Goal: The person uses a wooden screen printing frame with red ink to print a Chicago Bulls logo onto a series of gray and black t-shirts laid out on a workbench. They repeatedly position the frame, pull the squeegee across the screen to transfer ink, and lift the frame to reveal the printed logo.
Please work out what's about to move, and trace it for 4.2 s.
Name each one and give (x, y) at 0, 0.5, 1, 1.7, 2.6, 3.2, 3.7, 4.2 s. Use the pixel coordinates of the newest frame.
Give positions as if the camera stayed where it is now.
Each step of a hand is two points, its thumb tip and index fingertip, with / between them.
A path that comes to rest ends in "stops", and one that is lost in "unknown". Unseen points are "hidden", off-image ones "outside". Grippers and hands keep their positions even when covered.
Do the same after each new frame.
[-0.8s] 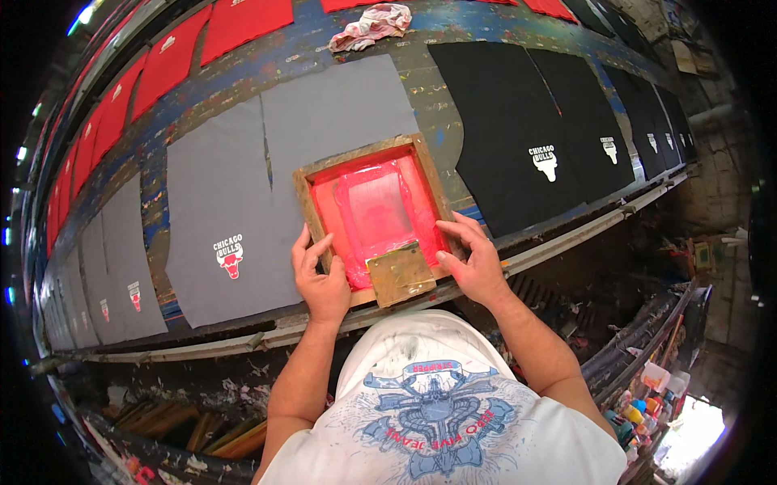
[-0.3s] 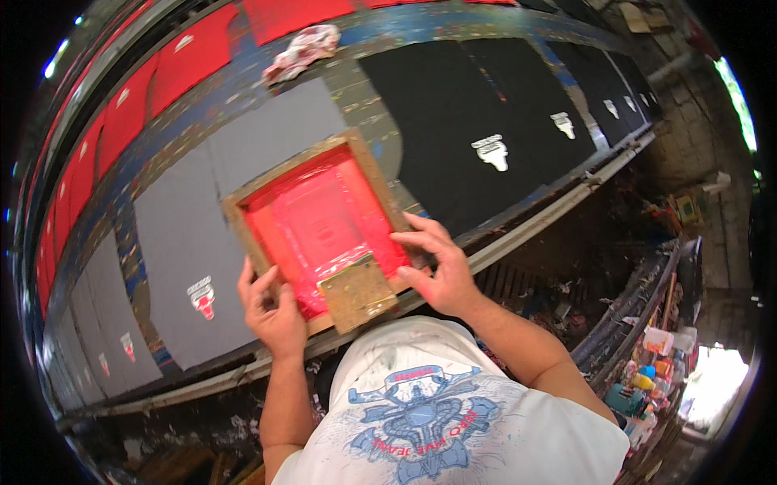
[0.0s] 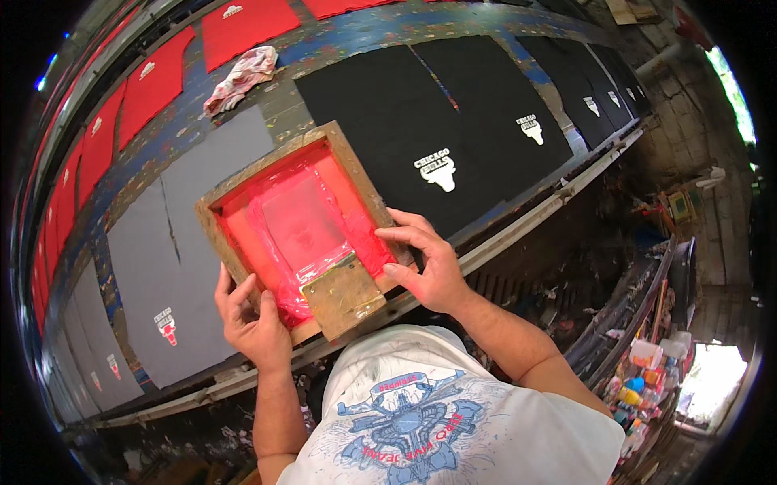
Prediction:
wooden screen printing frame: (305, 233) (430, 179) (435, 182) (434, 184) stops
wooden squeegee: (344, 297) (467, 229) (468, 230) (469, 231) (472, 229) (431, 162) (449, 198) (467, 232)
left hand: (266, 291)/(255, 276) (395, 227)/(396, 213) (400, 228)/(396, 217) (402, 230)/(397, 219) (401, 227)/(400, 227) (404, 229)/(407, 228) (404, 232)/(407, 230) (401, 228)/(395, 214)
right hand: (391, 267)/(381, 232) (497, 206)/(490, 181) (501, 207)/(491, 184) (501, 206)/(494, 180) (494, 231)/(476, 221) (453, 161)/(433, 153) (464, 204)/(446, 197) (490, 247)/(475, 225)

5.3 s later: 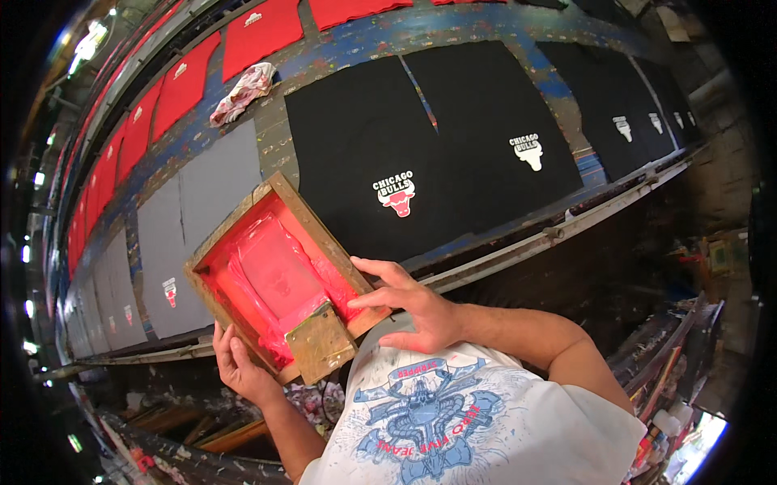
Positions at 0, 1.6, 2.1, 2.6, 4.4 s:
wooden screen printing frame: (284, 279) (523, 162) (524, 160) (524, 161) (517, 162)
wooden squeegee: (321, 343) (549, 214) (550, 208) stops
left hand: (235, 337)/(234, 325) (489, 202)/(492, 195) (491, 195)/(492, 188) (489, 197)/(489, 189) (488, 196)/(490, 194)
right hand: (384, 342)/(352, 304) (589, 204)/(579, 182) (588, 199)/(577, 178) (582, 200)/(578, 174) (571, 207)/(557, 197)

